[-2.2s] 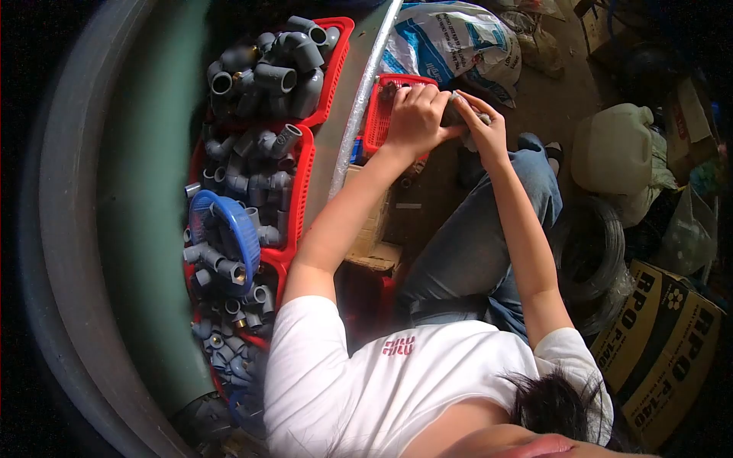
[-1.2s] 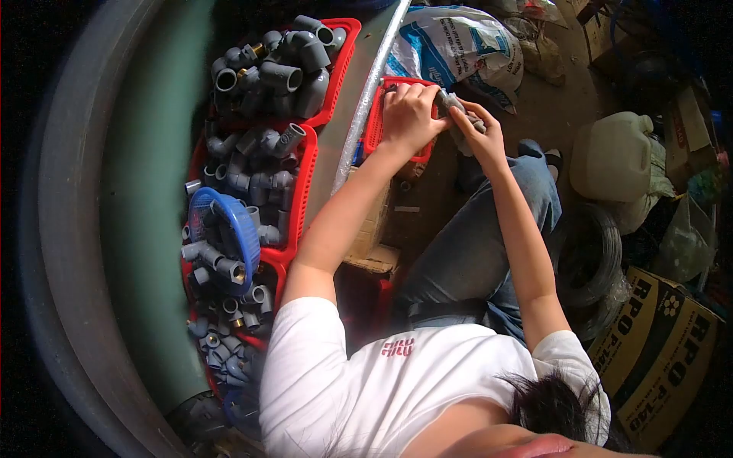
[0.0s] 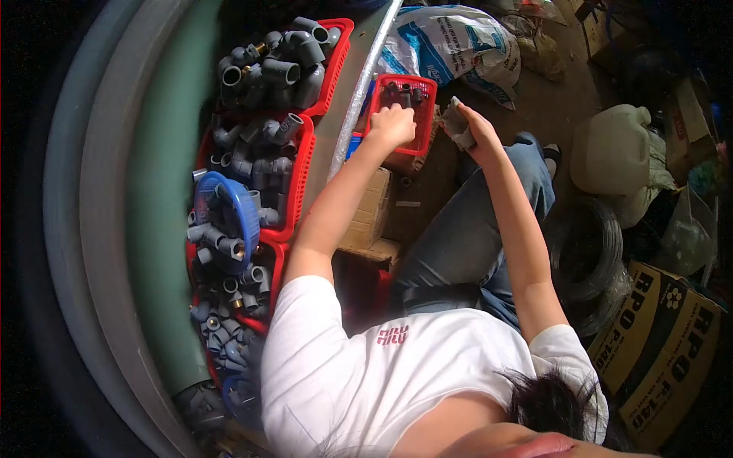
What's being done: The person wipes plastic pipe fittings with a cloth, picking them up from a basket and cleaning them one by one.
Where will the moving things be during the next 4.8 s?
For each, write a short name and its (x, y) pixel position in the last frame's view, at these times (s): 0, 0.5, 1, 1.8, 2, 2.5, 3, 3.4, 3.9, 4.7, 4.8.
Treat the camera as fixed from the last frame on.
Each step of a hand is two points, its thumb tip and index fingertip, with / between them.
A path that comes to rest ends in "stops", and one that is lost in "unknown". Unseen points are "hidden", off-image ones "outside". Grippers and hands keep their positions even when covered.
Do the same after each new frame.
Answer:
grey wiping cloth: (456, 124) (458, 124) (458, 126) (452, 138) (458, 137) (443, 120) (460, 116) (453, 120) stops
grey plastic pipe fitting: (197, 232) (196, 229) (195, 226) (431, 113) (440, 110) (425, 109) (439, 107) (433, 109) (430, 97) (431, 105) (438, 110)
left hand: (414, 129)/(406, 114) (234, 178)/(225, 174) (203, 215)/(181, 221) (443, 122)/(431, 94) (450, 133)/(438, 86) (423, 112)/(425, 88) (447, 121)/(437, 93) (441, 125)/(426, 100) (441, 111)/(424, 81) (440, 120)/(426, 90) (442, 130)/(431, 99)
right hand: (460, 104)/(451, 109) (462, 101)/(450, 103) (462, 104)/(450, 106) (453, 107)/(435, 111) (452, 107)/(437, 110) (431, 113)/(432, 96) (447, 104)/(449, 94) (439, 109)/(440, 100) (441, 107)/(442, 99) (442, 101)/(437, 98) (446, 102)/(442, 98)

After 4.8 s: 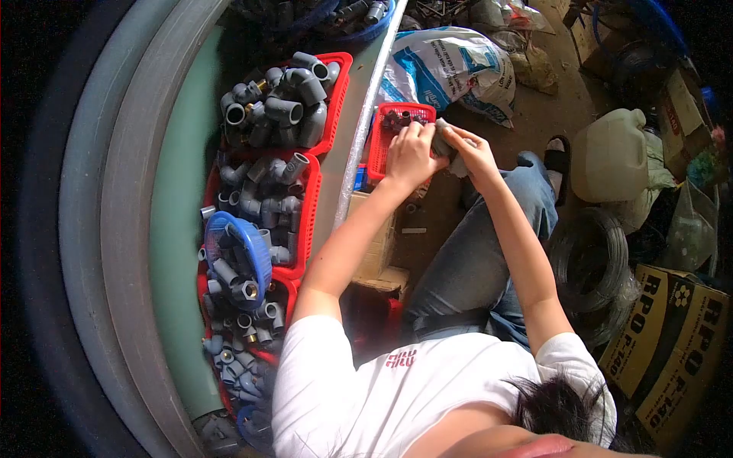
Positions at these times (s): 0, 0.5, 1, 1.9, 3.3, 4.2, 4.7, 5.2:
grey plastic pipe fitting: (439, 141) (435, 139) (429, 138) (435, 126) (439, 139) stops
left hand: (444, 160)/(432, 130) (438, 155)/(425, 132) (435, 152)/(419, 130) (442, 144)/(425, 115) (451, 154)/(435, 126) (446, 154)/(430, 126) (447, 158)/(431, 130) (443, 151)/(427, 127)
right hand: (446, 132)/(442, 127) (439, 138)/(438, 128) (435, 142)/(436, 132) (453, 126)/(446, 127) (451, 131)/(446, 129) (440, 136)/(441, 132) stops

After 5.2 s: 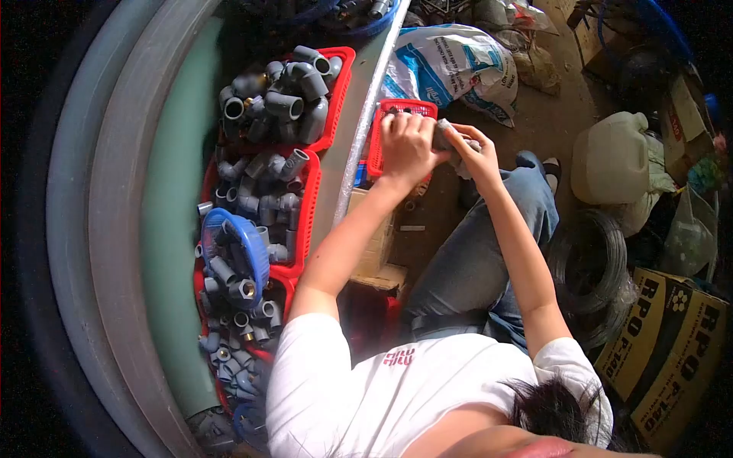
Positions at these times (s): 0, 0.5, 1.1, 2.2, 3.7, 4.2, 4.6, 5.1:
grey plastic pipe fitting: (440, 135) (432, 131) (444, 147) (441, 141) (441, 138) (434, 136) (432, 136) (414, 132)
left hand: (446, 149)/(430, 125) (441, 147)/(424, 122) (451, 165)/(437, 133) (445, 159)/(434, 130) (445, 158)/(439, 121) (442, 149)/(429, 124) (445, 152)/(428, 129) (420, 133)/(413, 101)
right hand: (447, 133)/(445, 127) (443, 132)/(442, 128) (445, 134)/(445, 127) (448, 133)/(447, 128) (458, 126)/(446, 128) (446, 132)/(441, 126) (441, 139)/(441, 131) (461, 122)/(452, 126)

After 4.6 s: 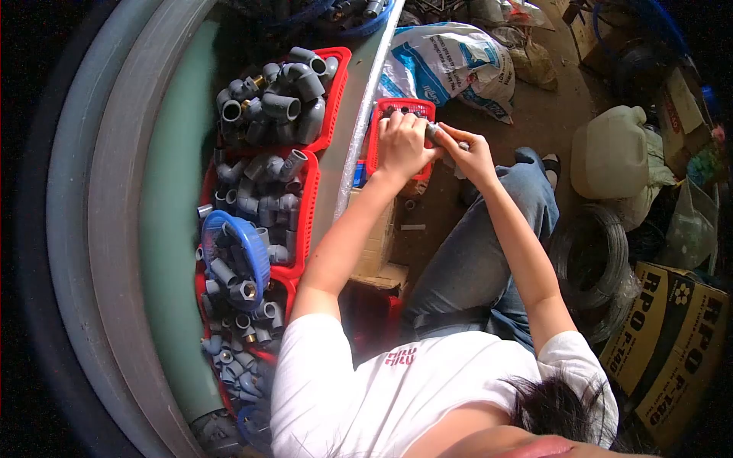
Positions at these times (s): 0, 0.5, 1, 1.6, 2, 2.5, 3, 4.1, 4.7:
grey wiping cloth: (454, 148) (453, 143) (462, 144) (460, 146) (457, 148) (452, 150) (469, 156) (449, 140) (447, 143)
grey plastic pipe fitting: (429, 134) (411, 131) (394, 128) (394, 128) (394, 128) (394, 128) (394, 128) hidden hidden
grey plastic pipe fitting: (222, 271) (222, 271) (222, 271) (217, 248) (214, 228) (211, 197) (461, 141) (435, 128) (433, 128)
left hand: (443, 150)/(425, 127) (418, 131)/(410, 100) (272, 163)/(264, 153) (220, 222)/(213, 225) (218, 225)/(200, 228) (213, 199)/(163, 204) (460, 162)/(450, 117) (434, 142)/(430, 113) (431, 142)/(433, 113)
right hand: (439, 136)/(439, 128) (458, 119)/(449, 123) (466, 128)/(462, 128) (465, 129)/(460, 129) (463, 132)/(456, 132) (457, 132)/(449, 131) (468, 132)/(453, 131) (456, 151)/(444, 120) (452, 148)/(445, 119)

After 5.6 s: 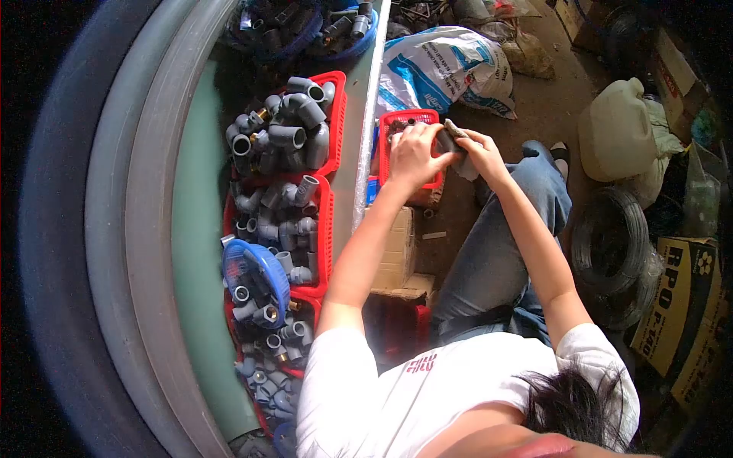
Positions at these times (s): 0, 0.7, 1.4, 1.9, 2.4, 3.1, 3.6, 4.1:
grey wiping cloth: (462, 155) (465, 155) (448, 151) (451, 151) (455, 149) (462, 158) (446, 147) (452, 150)
left hand: (452, 154)/(438, 125) (456, 154)/(443, 119) (436, 149)/(429, 129) (436, 145)/(430, 124) (444, 151)/(442, 132) (455, 154)/(445, 120) (437, 151)/(429, 126) (444, 158)/(440, 138)
right hand: (457, 139)/(447, 128) (458, 129)/(447, 127) (442, 150)/(440, 131) (443, 147)/(441, 128) (447, 146)/(445, 126) (456, 131)/(443, 129) (443, 152)/(439, 128) (450, 146)/(447, 125)

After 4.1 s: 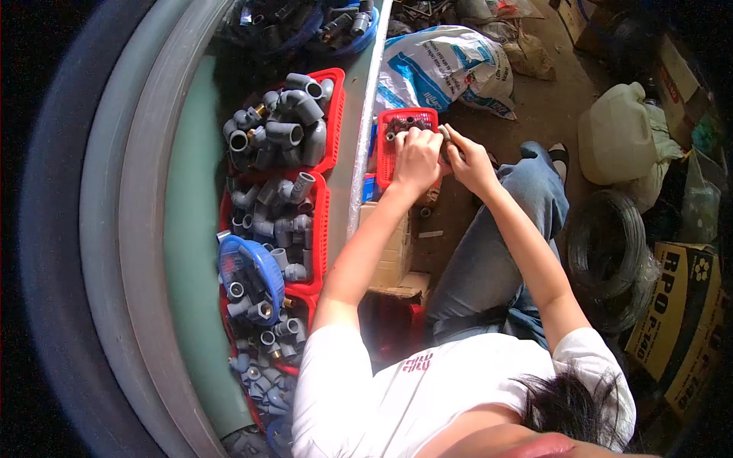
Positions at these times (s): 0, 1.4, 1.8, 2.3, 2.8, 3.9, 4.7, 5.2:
grey wiping cloth: (450, 150) (455, 151) (450, 149) (457, 145) (465, 156) (465, 154) (459, 159) (456, 157)
grey plastic pipe fitting: (442, 137) (433, 128) (429, 128) (445, 141) (447, 130) (453, 141) (446, 139) (437, 130)
left hand: (441, 158)/(438, 138) (442, 148)/(429, 119) (439, 146)/(427, 119) (450, 157)/(442, 128) (451, 149)/(439, 111) (453, 156)/(449, 124) (449, 155)/(441, 117) (447, 146)/(430, 112)
right hand: (448, 146)/(445, 124) (445, 137)/(443, 119) (444, 138)/(441, 117) (450, 136)/(447, 117) (458, 125)/(448, 120) (455, 133)/(456, 117) (451, 131)/(446, 122) (454, 126)/(442, 125)

